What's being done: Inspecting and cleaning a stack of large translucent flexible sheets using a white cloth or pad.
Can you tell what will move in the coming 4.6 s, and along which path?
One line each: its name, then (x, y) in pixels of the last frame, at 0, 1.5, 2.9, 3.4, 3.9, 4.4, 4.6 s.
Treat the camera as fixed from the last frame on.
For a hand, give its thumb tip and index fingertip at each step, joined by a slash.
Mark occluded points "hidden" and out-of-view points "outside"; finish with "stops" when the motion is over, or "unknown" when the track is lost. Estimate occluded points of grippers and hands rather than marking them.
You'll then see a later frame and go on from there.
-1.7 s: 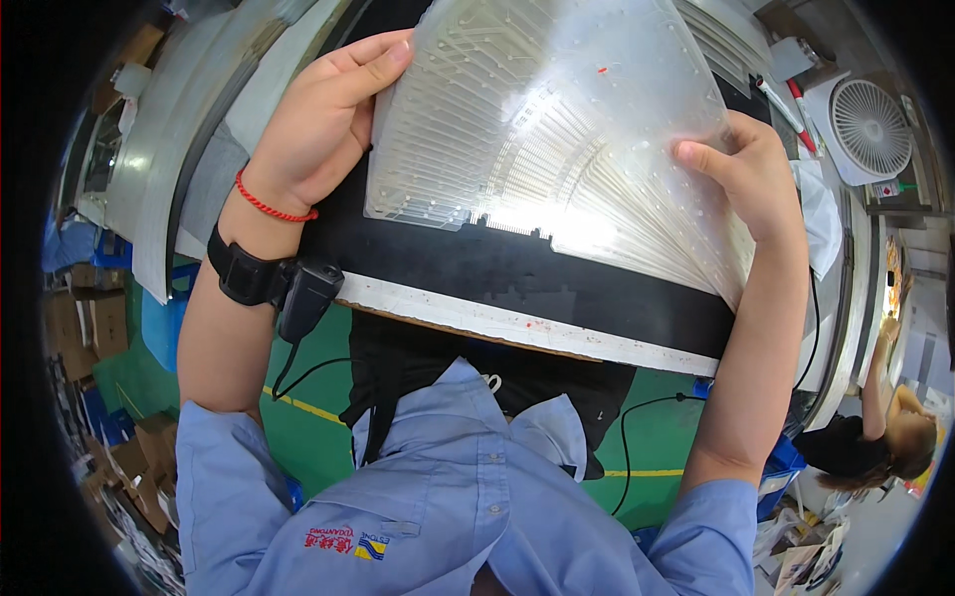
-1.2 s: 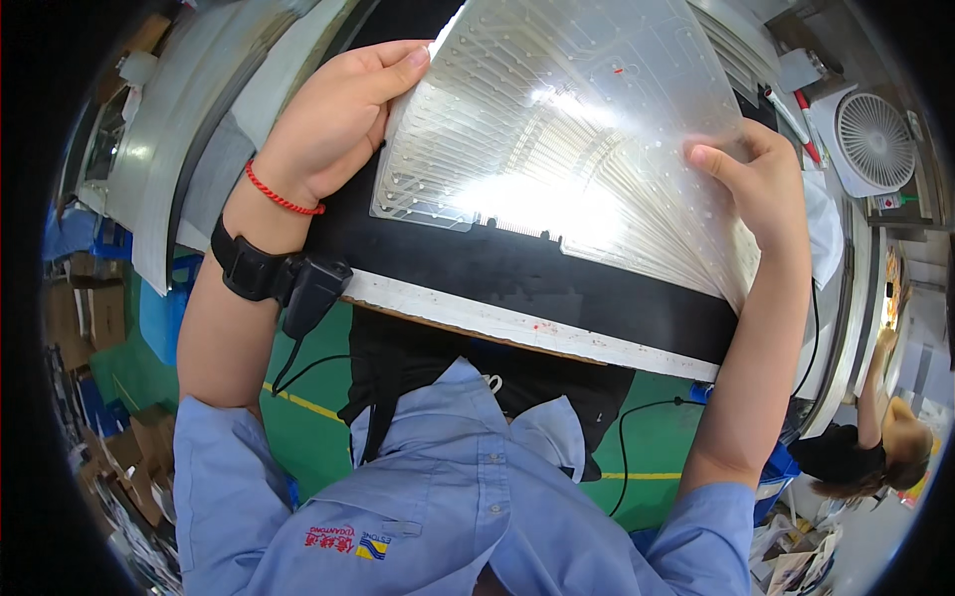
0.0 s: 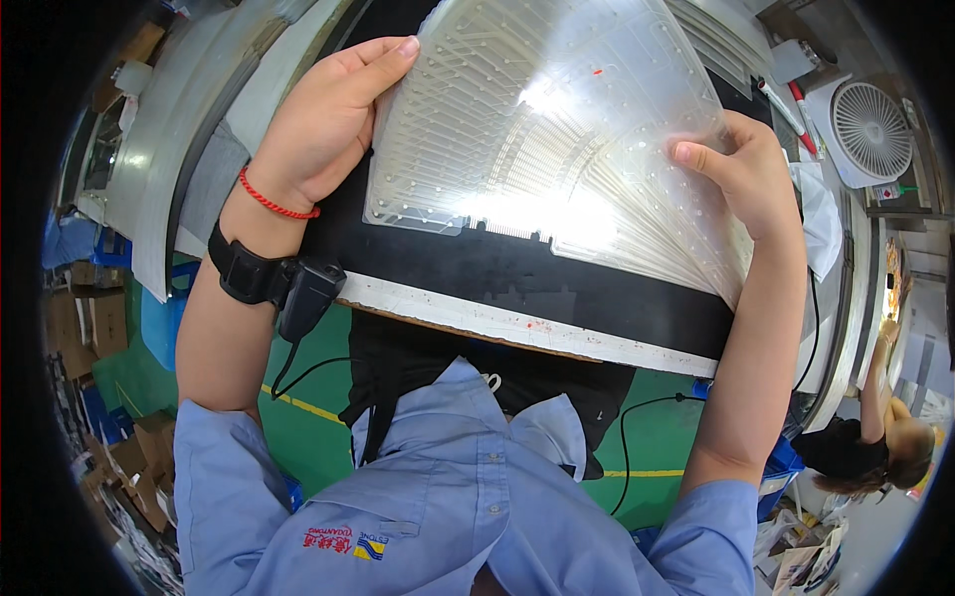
stack of translucent flexible sheets: (552, 143) (559, 138) (559, 149) (557, 164) (568, 164) (583, 168) (583, 168)
left hand: (406, 44)/(444, 61) (413, 60)/(445, 64) (450, 29)/(473, 40) (454, 47)/(465, 70) (457, 193)/(477, 83) unknown
right hand: (669, 151)/(681, 140) (682, 146)/(690, 135) (671, 156)/(674, 123) (683, 176)/(696, 144) (686, 174)/(699, 120) (753, 146)/(772, 122) (777, 159)/(784, 130)

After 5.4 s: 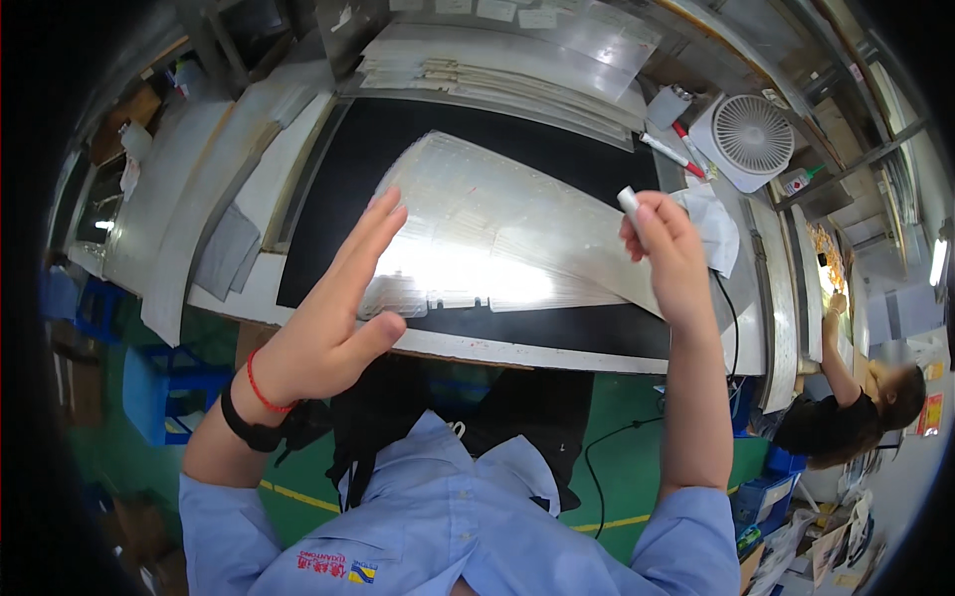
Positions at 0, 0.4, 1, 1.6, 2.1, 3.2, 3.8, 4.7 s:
stack of translucent flexible sheets: (510, 231) (510, 231) (510, 231) (510, 231) (510, 231) (510, 231) (494, 228) (488, 224)
small white cleaning pad: (630, 204) (541, 209) (559, 227) (690, 205) hidden (678, 216) stops
left hand: (408, 320)/(401, 203) (391, 267)/(398, 187) (388, 302)/(374, 196) (330, 254)/(339, 229) (311, 255)/(348, 288) (321, 245)/(354, 255) (387, 179)/(411, 167) (380, 175)/(403, 163)
right hand: (641, 207)/(628, 207) (541, 214)/(539, 215) (547, 232)/(551, 220) (683, 203)/(690, 194) (604, 193)/(607, 185) (550, 184)/(555, 184) (589, 165)/(589, 169) (534, 454)/(510, 414)

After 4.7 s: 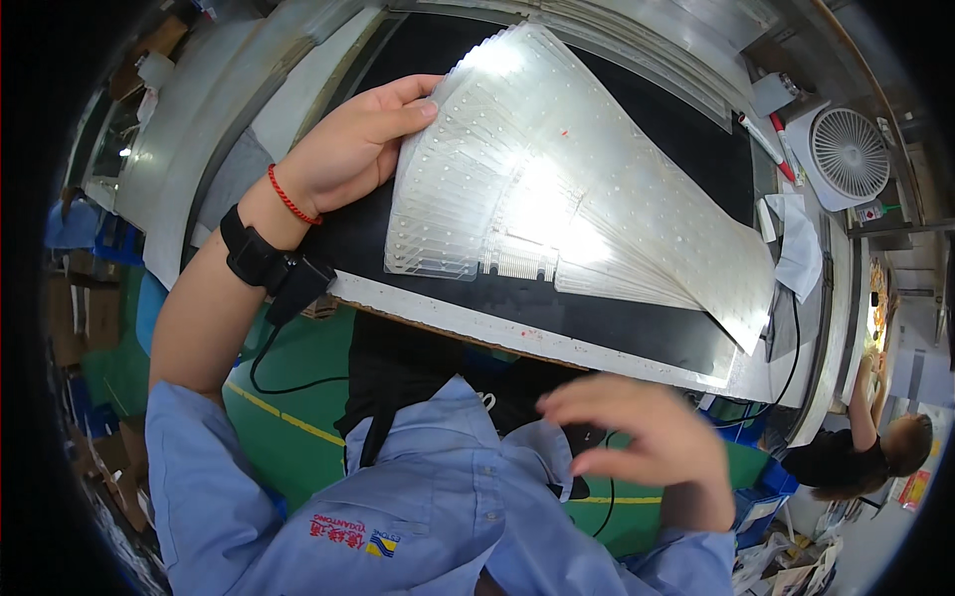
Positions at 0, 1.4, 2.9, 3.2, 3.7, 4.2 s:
right hand: (570, 475)/(552, 421) (629, 168)/(651, 160) (640, 163)/(656, 146) (640, 165)/(655, 151) (634, 170)/(655, 159) (631, 169)/(655, 157)

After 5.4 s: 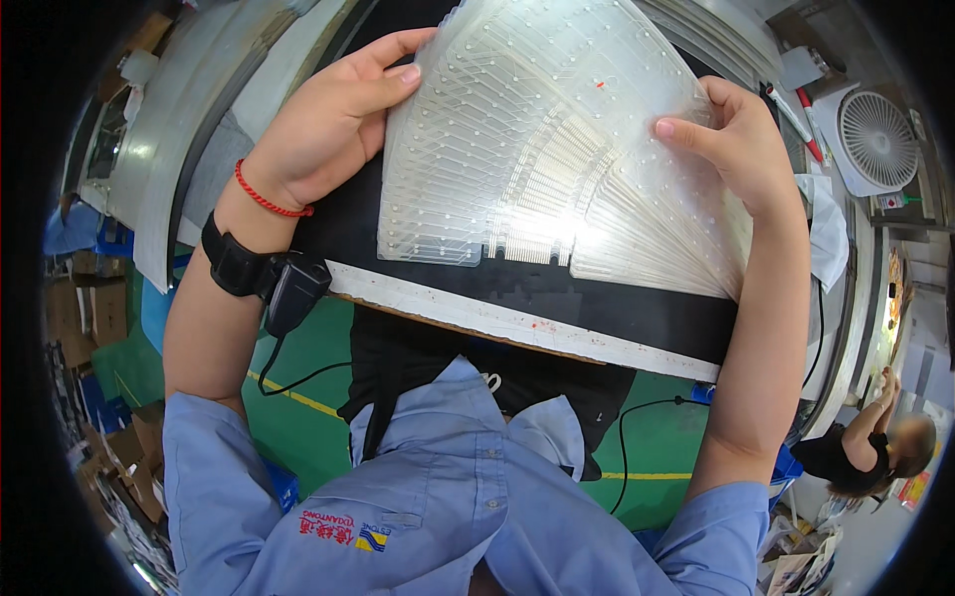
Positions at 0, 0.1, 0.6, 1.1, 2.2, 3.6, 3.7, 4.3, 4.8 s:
stack of translucent flexible sheets: (564, 149) (565, 150) (566, 150) (565, 150) (563, 151) (583, 188) (586, 190) (584, 190) (596, 187)
left hand: (414, 62)/(451, 44) (416, 62)/(453, 45) (423, 69)/(461, 59) (417, 63)/(455, 58) (426, 72)/(459, 66) (430, 226)/(437, 111) (457, 265)/(454, 138) (445, 263)/(449, 141) (446, 260)/(436, 121)
right hand: (655, 131)/(673, 114) (656, 130)/(673, 112) (657, 128)/(674, 112) (659, 134)/(673, 114) (651, 139)/(669, 114) (633, 267)/(683, 205) (629, 274)/(679, 215) (660, 267)/(708, 216) (783, 192)/(796, 195)

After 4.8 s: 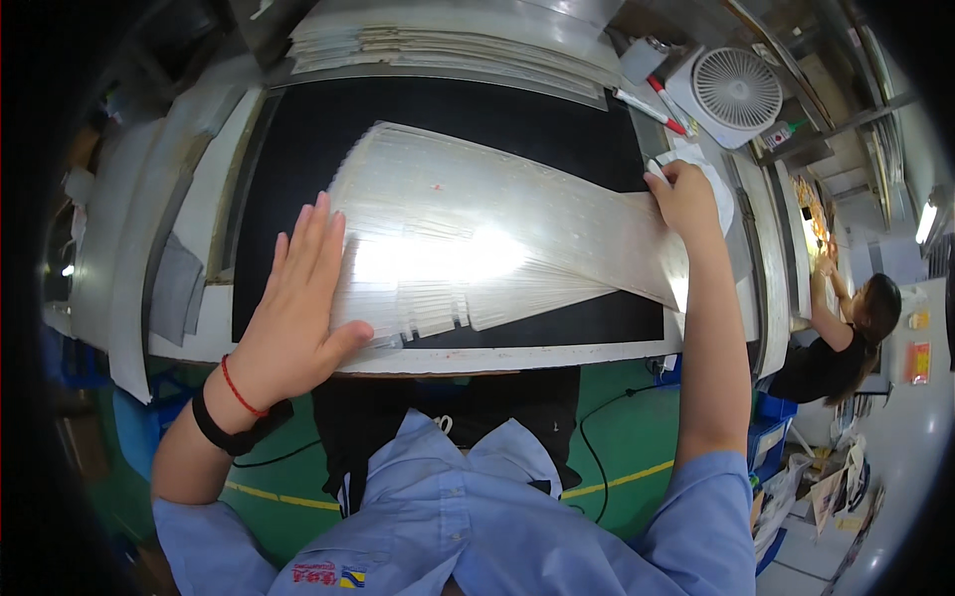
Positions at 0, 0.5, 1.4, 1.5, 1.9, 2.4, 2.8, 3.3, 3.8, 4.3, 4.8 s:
stack of translucent flexible sheets: (475, 235) (475, 235) (471, 243) (470, 245) (466, 252) (455, 250) stops
small white cleaning pad: (658, 173) (494, 193) (498, 233) (500, 235) (501, 245) (424, 232) (421, 230) (420, 350) (432, 237) (422, 364) (424, 253)
left hand: (369, 327)/(334, 218) (388, 299)/(373, 192) (395, 304)/(374, 209) unknown
right hand: (652, 175)/(666, 173) (485, 204)/(492, 198) (485, 242)/(493, 222) (486, 243)/(494, 222) (485, 252)/(495, 230) (422, 238)/(426, 215) (429, 245)/(433, 217) (431, 352)/(425, 325) (429, 241)/(432, 217) (438, 374)/(429, 346) (422, 255)/(419, 228)

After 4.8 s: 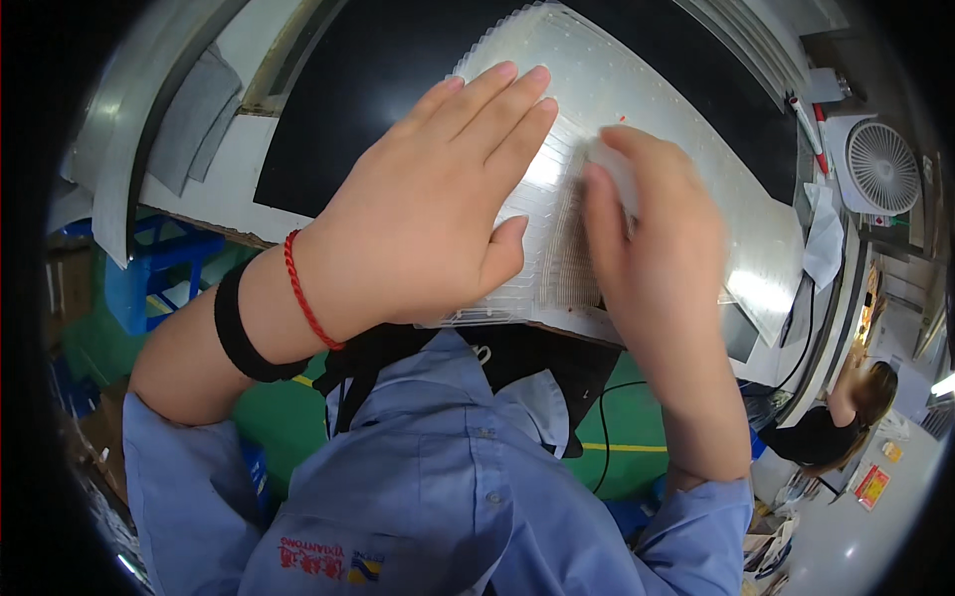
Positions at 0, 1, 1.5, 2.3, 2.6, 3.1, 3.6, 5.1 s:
small white cleaning pad: (613, 176) (555, 253) (576, 356) (619, 188) (641, 185) (575, 294) (646, 202) (734, 203)
right hand: (593, 173)/(610, 140) (544, 278)/(558, 214) (560, 361)/(564, 313) (597, 213)/(621, 156) (624, 186)/(634, 142) (571, 300)/(571, 262) (623, 209)/(631, 164) (719, 202)/(723, 170)

